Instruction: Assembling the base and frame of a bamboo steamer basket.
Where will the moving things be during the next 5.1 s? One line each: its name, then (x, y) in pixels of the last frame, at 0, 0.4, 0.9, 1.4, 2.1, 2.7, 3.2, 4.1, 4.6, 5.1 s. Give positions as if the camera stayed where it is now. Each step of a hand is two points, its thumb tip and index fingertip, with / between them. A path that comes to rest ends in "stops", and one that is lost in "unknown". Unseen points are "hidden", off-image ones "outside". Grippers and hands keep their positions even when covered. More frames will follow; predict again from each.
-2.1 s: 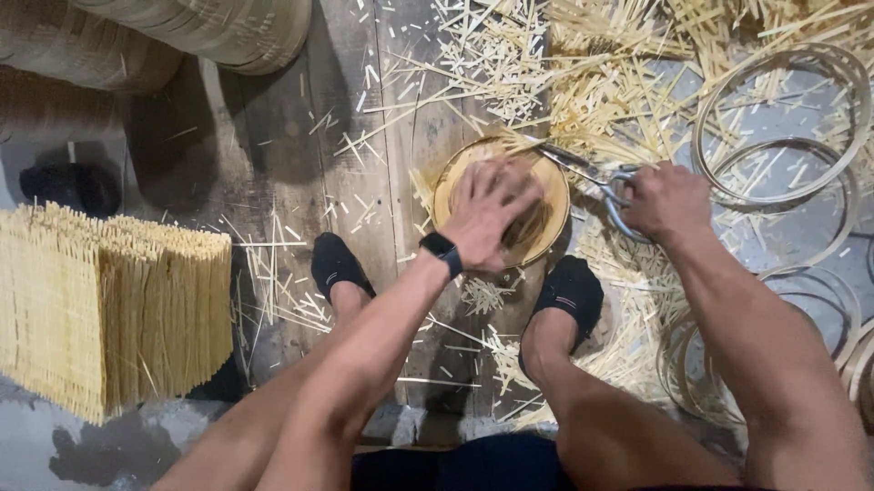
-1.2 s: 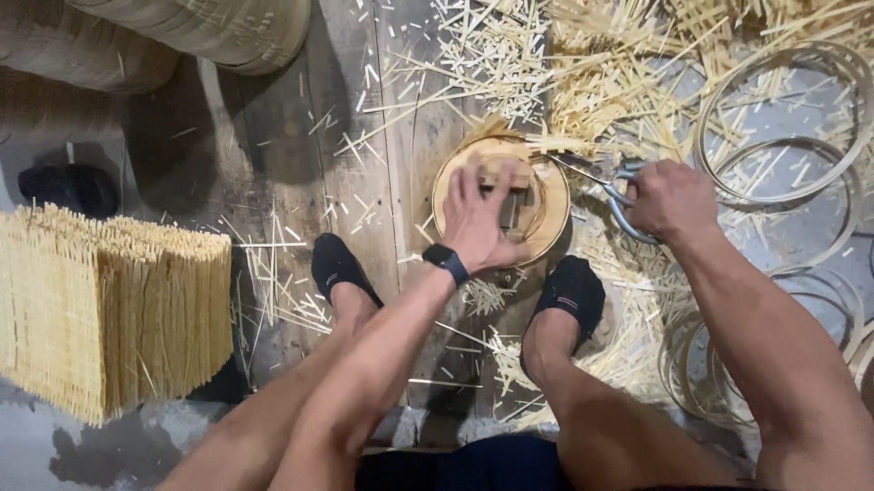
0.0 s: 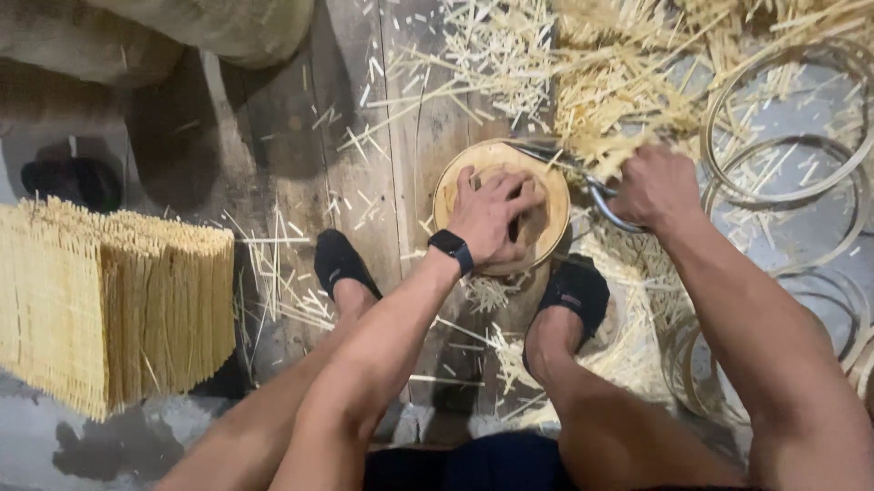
blue-handled scissors: (587, 180) (659, 146) (649, 137) stops
round wooden mold with block handle: (501, 206) (499, 206) (508, 222) (504, 218) (503, 198) (536, 192) (614, 190) (614, 209) (603, 207) (567, 207)
round woven bamboo basket: (501, 206) (499, 206) (508, 221) (504, 218) (503, 198) (519, 168) (476, 184) outside hidden hidden
left hand: (517, 254)/(539, 195) (496, 156)/(488, 127) (508, 156)/(495, 152) (447, 197)/(443, 195) (464, 235)/(473, 233) (475, 191)/(482, 167) (406, 151)/(415, 171) outside outside outside
right hand: (604, 197)/(644, 175) (638, 187)/(691, 172) (559, 204)/(563, 210) (562, 225)/(560, 225) (556, 230)/(552, 238) (548, 199)/(541, 184) (667, 205)/(624, 167) (667, 213)/(624, 195) (653, 211)/(615, 200) (602, 216)/(613, 188)

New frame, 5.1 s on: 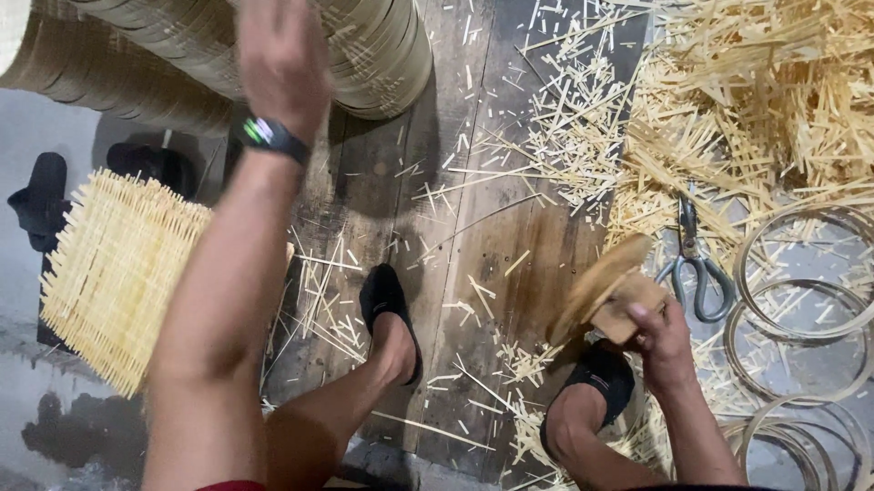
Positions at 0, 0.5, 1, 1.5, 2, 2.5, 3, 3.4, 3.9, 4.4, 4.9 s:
round wooden mold with block handle: (608, 293) (585, 318) (520, 207) (518, 201) (517, 201) (523, 196) (579, 230) (538, 248) (548, 248) stops
tall stack of bamboo baskets: (366, 57) (366, 57) outside outside (340, 1) (362, 39) stops
square woven bamboo mat: (116, 277) (116, 277) (116, 277) (116, 277) (116, 277) (116, 277) (116, 277) (116, 277) (155, 260) (211, 203) (186, 166)
square woven bamboo mat: hidden hidden hidden hidden hidden hidden hidden hidden hidden (155, 250) (258, 218)
left hand: (299, 22)/outside (426, 207)/(377, 186) (415, 114)/(338, 132) (402, 65)/(334, 86) (398, 70)/(330, 89) (388, 115)/(346, 117) (534, 243)/(544, 226) (480, 240)/(478, 226) (236, 294)/(184, 252) (231, 201)/(233, 197) (192, 174)/(189, 179)
right hand: (640, 308)/(644, 287) (574, 350)/(634, 287) (509, 253)/(521, 188) (492, 233)/(509, 175) (493, 231)/(511, 174) (501, 230)/(518, 165) (611, 213)/(605, 202) (574, 271)/(572, 272) (598, 292)/(591, 305) (602, 297)/(590, 309) (608, 301)/(594, 310)

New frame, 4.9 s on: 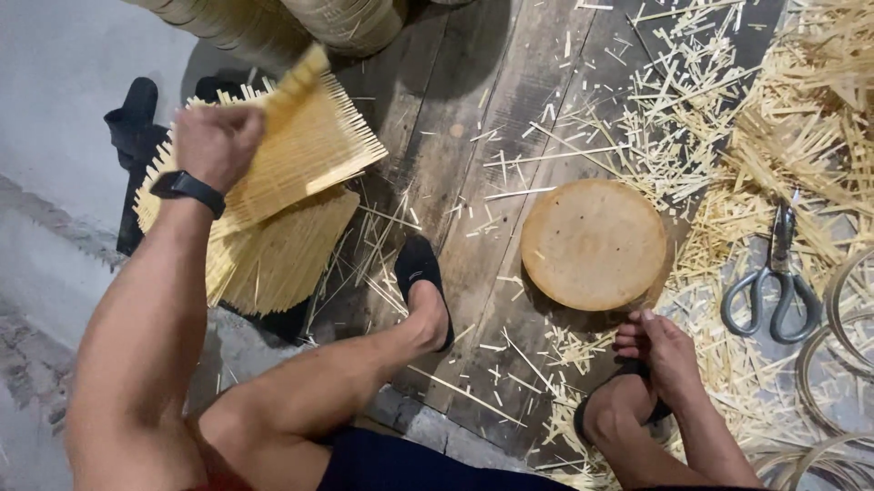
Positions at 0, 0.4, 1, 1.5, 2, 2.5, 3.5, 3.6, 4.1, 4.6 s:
square woven bamboo mat: (259, 109) (561, 203) (585, 246) (587, 247) stops
thin bamboo hoop: (858, 307) (858, 307) (858, 307) (858, 307) (858, 307) outside (677, 322) (665, 345) (651, 347) (626, 280)
left hand: (263, 118)/(259, 123) (544, 264)/(546, 263) (513, 242)/(502, 242) (549, 281)/(575, 241) (545, 314)/(579, 277) (545, 316)/(578, 277) (614, 227)/(629, 227) (601, 210)/(623, 244) (624, 207)/(609, 270) (572, 185)/(553, 208)
right hand: (649, 311)/(632, 318) (701, 279)/(657, 278) (634, 285)/(643, 283) (636, 280)/(643, 287) (717, 290)/(725, 291) (811, 366)/(817, 366) (687, 235)/(704, 226) (655, 253)/(675, 243) (623, 266)/(635, 254) (738, 244)/(705, 251)

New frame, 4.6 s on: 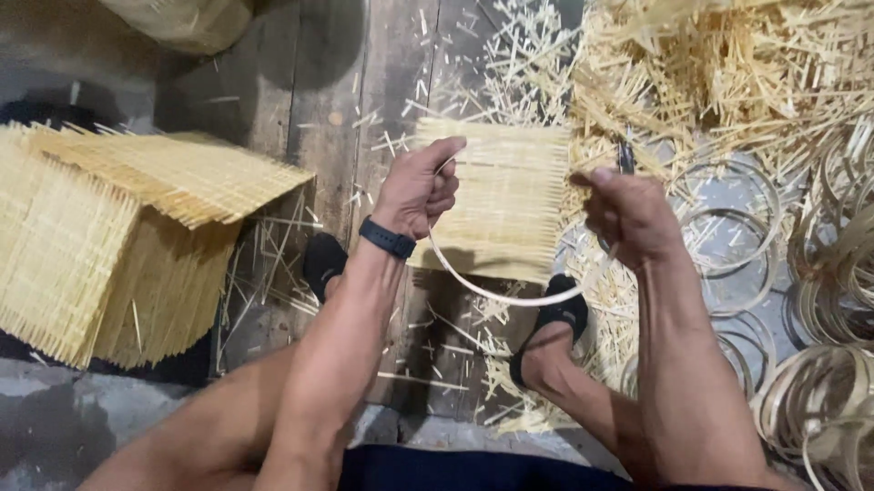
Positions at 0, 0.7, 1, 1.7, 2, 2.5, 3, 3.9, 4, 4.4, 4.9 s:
square woven bamboo mat: (492, 199) (492, 199) (492, 199) (492, 199) (492, 199) (492, 199) (492, 199) (479, 176) (476, 188) (476, 203) (532, 167)
thin bamboo hoop: (522, 218) (509, 181) (510, 182) (482, 207) (482, 206) (485, 212) (484, 215) (479, 171) (476, 185) (477, 202) (533, 168)
left hand: (458, 140)/(446, 166) (417, 146)/(419, 176) (414, 155)/(422, 183) (419, 200)/(413, 193) (421, 200)/(412, 193) (426, 206)/(418, 199) (423, 207)/(417, 200) (476, 137)/(479, 137) (475, 133)/(479, 134) (476, 138)/(471, 145) (500, 175)/(502, 150)
right hand: (601, 169)/(578, 181) (610, 170)/(588, 205) (616, 166)/(600, 195) (546, 202)/(552, 196) (545, 206)/(551, 202) (547, 207)/(553, 204) (546, 210)/(552, 208) (494, 138)/(496, 111) (498, 147)/(497, 141) (512, 149)/(503, 157) (699, 252)/(699, 248)

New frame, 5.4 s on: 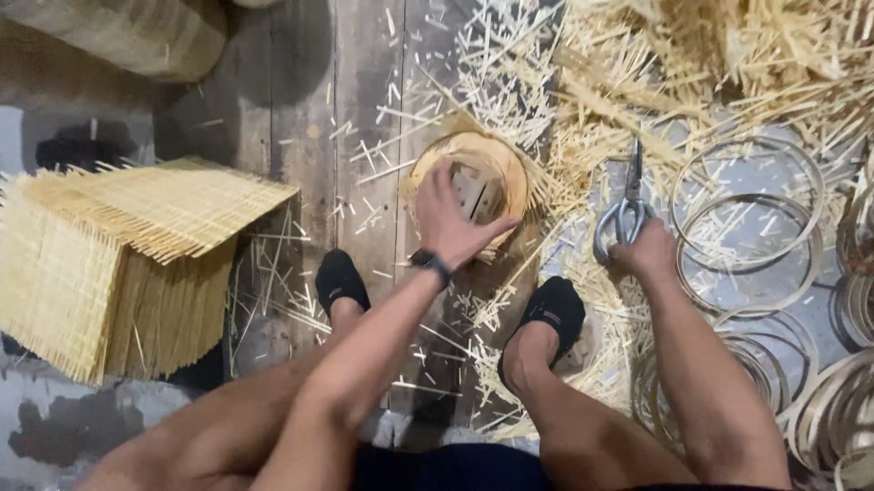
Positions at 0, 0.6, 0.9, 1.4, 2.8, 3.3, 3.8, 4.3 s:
blue-handled scissors: (632, 202) (570, 223) (583, 211) (576, 211) (567, 211) (580, 218) (581, 212) (590, 210)
round wooden mold with block handle: (471, 191) (483, 213) (487, 216) (489, 224) (498, 227) (491, 225) stops
square woven bamboo mat: (478, 187) (486, 209) (489, 216) (491, 226) (498, 226) (491, 224) stops
thin bamboo hoop: (471, 191) (483, 213) (487, 216) (489, 224) (498, 227) (491, 225) stops
left hand: (514, 219)/(444, 157) (505, 248)/(486, 175) (506, 247)/(499, 178) (497, 265)/(510, 194) (529, 262)/(520, 202) (506, 266)/(530, 212) (493, 267)/(509, 195) (513, 249)/(488, 179)
right hand: (620, 252)/(645, 233) (570, 241)/(603, 221) (593, 238)/(624, 229) (592, 220)/(610, 210) (583, 230)/(621, 218) (591, 230)/(622, 238) (599, 230)/(622, 230) (597, 219)/(633, 223)

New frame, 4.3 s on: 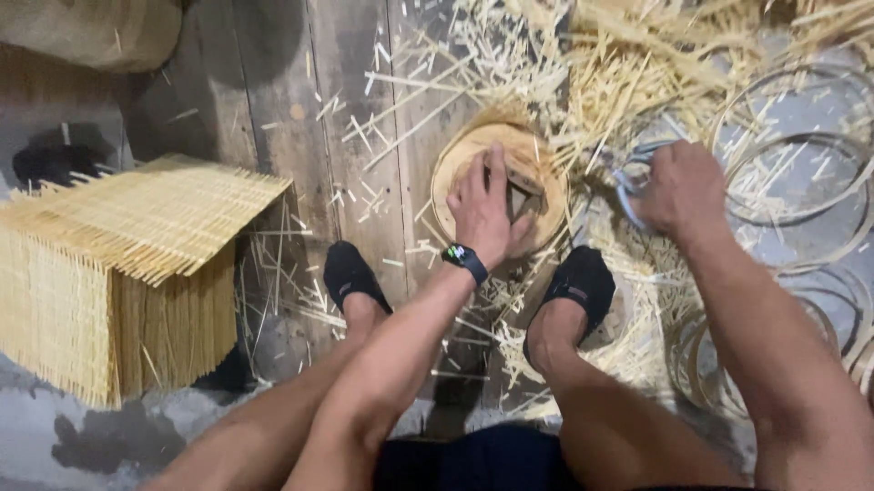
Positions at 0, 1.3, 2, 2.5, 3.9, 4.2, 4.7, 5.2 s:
blue-handled scissors: (612, 166) (605, 165) (661, 141) stops
round wooden mold with block handle: (498, 191) (500, 194) (498, 195) (512, 207) (520, 190) (542, 206) (525, 206) (598, 218)
square woven bamboo mat: (498, 188) (500, 194) hidden hidden hidden (536, 183) (524, 177) (471, 190)
thin bamboo hoop: (498, 191) (500, 194) (498, 195) (512, 207) (520, 190) (537, 193) (517, 190) (467, 191)
left hand: (526, 219)/(493, 143) (515, 244)/(541, 184) (504, 175)/(510, 144) (515, 141)/(505, 134) (477, 225)/(486, 220) (497, 236)/(484, 205) (473, 189)/(483, 169) (418, 216)/(420, 211)
right hand: (620, 175)/(661, 176) (628, 181)/(636, 175) (652, 167)/(690, 171) (569, 186)/(576, 194) (571, 221)/(572, 236) (589, 195)/(568, 193) (546, 212)/(559, 203) (644, 220)/(618, 201)

